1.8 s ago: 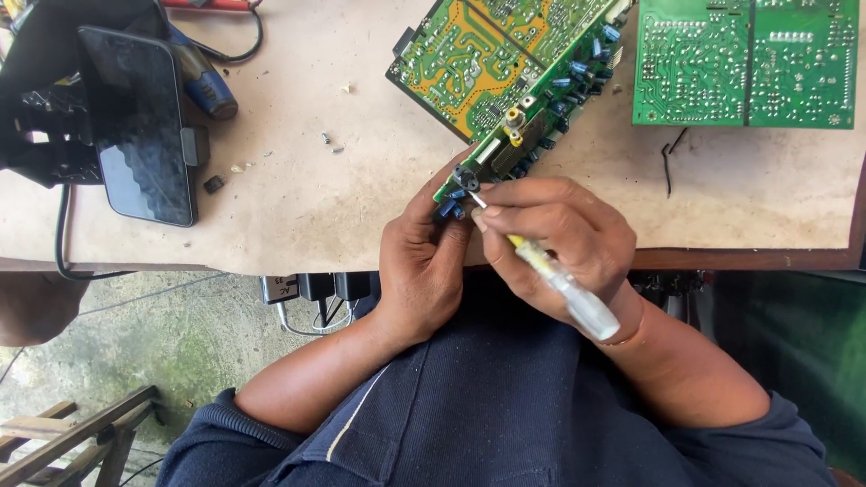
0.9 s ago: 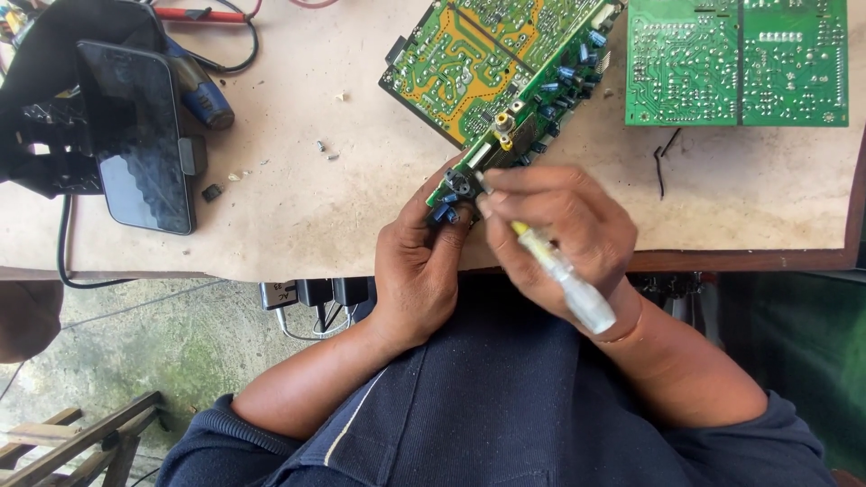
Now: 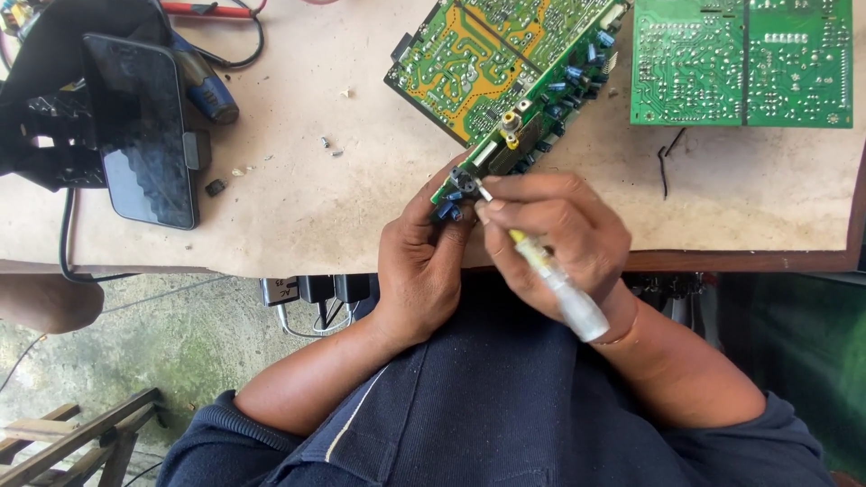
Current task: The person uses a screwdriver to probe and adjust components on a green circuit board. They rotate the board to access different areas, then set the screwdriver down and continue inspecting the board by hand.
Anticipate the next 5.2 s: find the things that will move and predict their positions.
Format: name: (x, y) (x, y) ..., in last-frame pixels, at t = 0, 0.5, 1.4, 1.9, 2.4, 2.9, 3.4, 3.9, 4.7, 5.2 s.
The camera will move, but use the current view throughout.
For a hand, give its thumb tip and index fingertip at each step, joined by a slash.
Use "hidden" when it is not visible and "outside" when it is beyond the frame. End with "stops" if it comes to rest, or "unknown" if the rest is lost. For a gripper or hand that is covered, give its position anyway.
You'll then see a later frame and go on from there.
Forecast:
green circuit board with blue capacitors and yellow jack: (532, 116) (535, 119) (507, 118) (516, 105) (518, 109) (520, 110) stops
screwdriver with clear and yellow handle: (544, 266) (553, 264) (594, 252) (530, 255) (548, 243) (539, 249) (525, 278) (528, 270) (575, 246) (572, 246)
small green plug-in board with black chips: (517, 149) (521, 150) (491, 140) (498, 141) (502, 143) (504, 145) (508, 148) stops
left hand: (468, 208)/(468, 162) (473, 211)/(473, 163) (444, 199)/(451, 160) (455, 209)/(453, 154) stops
right hand: (487, 222)/(496, 213) (492, 216)/(505, 212) (524, 207)/(548, 211) (459, 214)/(467, 208) (474, 199)/(489, 199) (482, 201)/(492, 196) (463, 232)/(469, 229) (468, 228)/(475, 217) (485, 239)/(475, 190) (484, 238)/(468, 196)

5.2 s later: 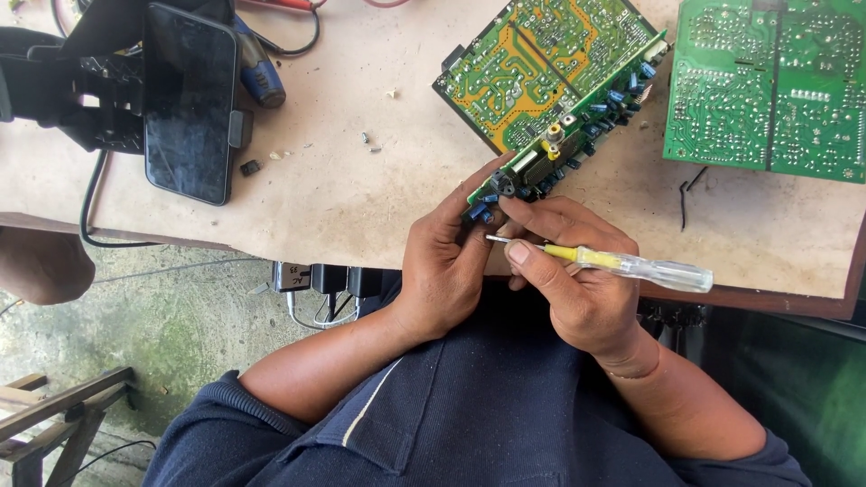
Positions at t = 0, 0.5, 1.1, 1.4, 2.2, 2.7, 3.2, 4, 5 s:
green circuit board with blue capacitors and yellow jack: (568, 133) (567, 134) (569, 131) (568, 131) (569, 133) (570, 131) (551, 129) (604, 181) (651, 209)
screwdriver with clear and yellow handle: (602, 261) (597, 273) (599, 270) (599, 263) (611, 256) (603, 256) (669, 269) (836, 287) (824, 317)
small green plug-in board with black chips: (553, 160) (553, 161) (553, 159) (553, 159) (553, 161) (553, 159) (536, 154) (572, 183) (634, 198)
left hand: (491, 212)/(509, 160) (492, 216)/(508, 162) (495, 211)/(506, 159) (498, 210)/(506, 160) (498, 211)/(508, 162) (495, 212)/(508, 162) (481, 209)/(482, 161) (505, 206)/(512, 147) (637, 242)/(624, 170)
right hand: (516, 244)/(505, 203) (514, 247)/(504, 210) (519, 218)/(538, 217) (519, 209)/(534, 211) (526, 210)/(547, 209) (517, 215)/(533, 214) (581, 227)/(600, 223) (791, 234)/(780, 203) (752, 263)/(744, 236)

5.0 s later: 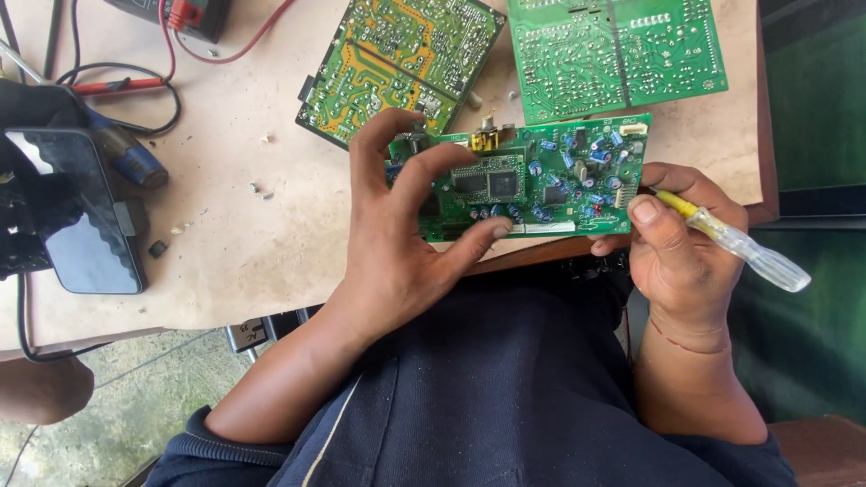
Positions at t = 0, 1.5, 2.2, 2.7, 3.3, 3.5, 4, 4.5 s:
green circuit board with blue capacitors and yellow jack: (525, 180) (505, 168) (506, 168) (506, 169) (504, 168) (504, 168) (502, 178) (502, 177)
screwdriver with clear and yellow handle: (721, 234) (669, 231) (667, 232) (666, 232) (666, 232) (666, 234) (587, 256) (592, 235)
small green plug-in board with black chips: (487, 180) (468, 169) (471, 171) (472, 172) (470, 171) (469, 171) (476, 169) (477, 168)
left hand: (505, 220)/(468, 157) (482, 197)/(446, 137) (480, 204)/(450, 145) (481, 200)/(449, 149) (479, 201)/(452, 148) (477, 199)/(454, 146) (487, 204)/(461, 142) (487, 201)/(468, 142)
right hand: (641, 202)/(635, 176) (588, 193)/(596, 174) (587, 194)/(594, 177) (586, 194)/(596, 174) (587, 194)/(596, 173) (585, 204)/(606, 158) (537, 234)/(550, 223) (566, 233)/(570, 215)

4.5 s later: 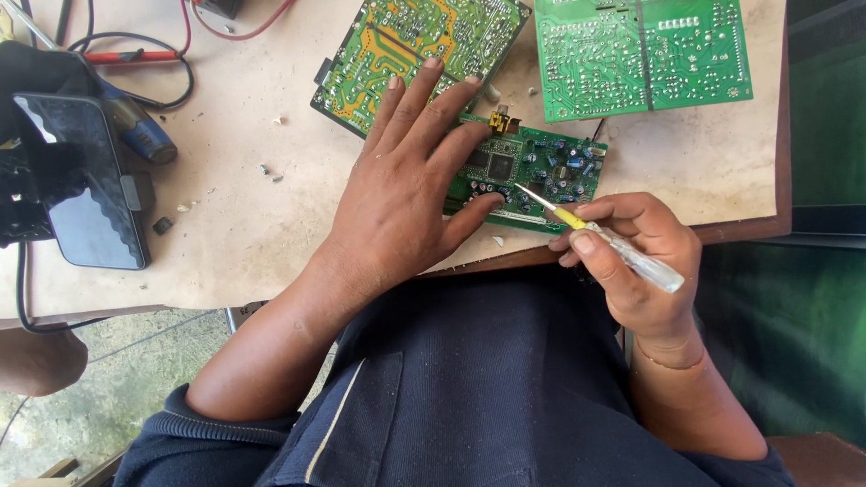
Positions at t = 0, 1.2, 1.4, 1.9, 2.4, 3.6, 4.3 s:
green circuit board with blue capacitors and yellow jack: (517, 173) (518, 173) (519, 175) (509, 180) (497, 177) (500, 170) (478, 152)
screwdriver with clear and yellow handle: (602, 238) (605, 216) (595, 224) (629, 210) (661, 204) (760, 229) (635, 216)
small green plug-in board with black chips: (491, 164) (491, 165) (493, 167) (489, 170) (434, 101) hidden hidden
left hand: (499, 197)/(484, 136) (498, 196)/(485, 133) (493, 202)/(486, 140) (490, 193)/(481, 137) (448, 125)/(422, 63) (466, 230)/(451, 88) (422, 149)/(367, 54)
right hand: (577, 234)/(582, 216) (603, 225)/(606, 200) (594, 239)/(603, 208) (645, 226)/(648, 197) (683, 221)/(681, 198) (840, 188)/(784, 193) (579, 219)/(598, 181)

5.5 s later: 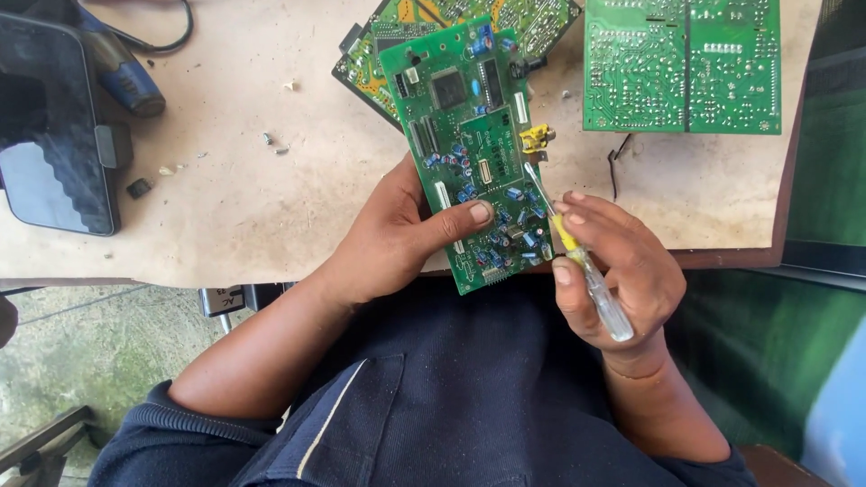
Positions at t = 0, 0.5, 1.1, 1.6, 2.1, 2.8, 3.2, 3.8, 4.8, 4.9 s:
green circuit board with blue capacitors and yellow jack: (474, 156) (470, 155) (484, 177) (494, 190) (500, 189) (503, 193) (505, 183) (488, 182) (482, 155) (482, 157)
screwdriver with clear and yellow handle: (579, 257) (566, 253) (684, 207) (616, 171) (616, 170) (618, 169) (641, 180) (621, 191) (668, 237) (662, 236)
left hand: (485, 212)/(487, 161) (486, 213)/(484, 166) (484, 236)/(485, 200) (496, 253)/(502, 231) (503, 255)/(512, 216) (499, 248)/(513, 187) (492, 224)/(490, 144) (485, 196)/(470, 145) (479, 211)/(468, 127) (476, 211)/(467, 132)
right hand: (563, 253)/(574, 220) (547, 243)/(549, 220) (593, 236)/(674, 195) (535, 205)/(594, 167) (549, 209)/(597, 163) (525, 206)/(599, 162) (582, 207)/(629, 172) (556, 219)/(608, 188) (650, 240)/(667, 184) (641, 237)/(644, 200)

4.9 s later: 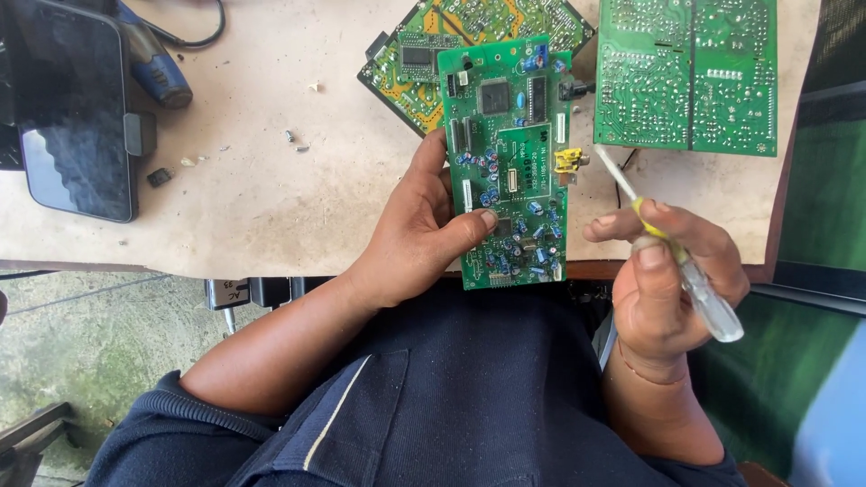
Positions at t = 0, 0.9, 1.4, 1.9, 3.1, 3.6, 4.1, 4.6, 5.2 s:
green circuit board with blue capacitors and yellow jack: (507, 162) (527, 184) (489, 152) (371, 141) (353, 153) (452, 146) (464, 150) (474, 148) (493, 151)
screwdriver with clear and yellow handle: (670, 246) (651, 155) (717, 279) (562, 200) (543, 203) hidden hidden hidden hidden
small green plug-in board with black chips: (424, 57) (424, 57) (424, 57) (424, 57) (505, 97) (590, 184) (595, 190) (596, 191) (557, 243)
left hand: (495, 214)/(490, 139) (509, 240)/(514, 162) (482, 210)/(468, 130) (374, 201)/(339, 127) (357, 198)/(324, 131) (452, 200)/(436, 126) (463, 199)/(448, 127) (475, 213)/(462, 137) (482, 236)/(468, 158)
right hand: (652, 246)/(655, 211) (547, 182)/(637, 130) (674, 252)/(675, 229) (556, 213)/(580, 194) (541, 76)/(536, 85) (639, 164)/(632, 189) (642, 172)/(643, 214) (573, 215)/(618, 157) (585, 239)/(588, 248)

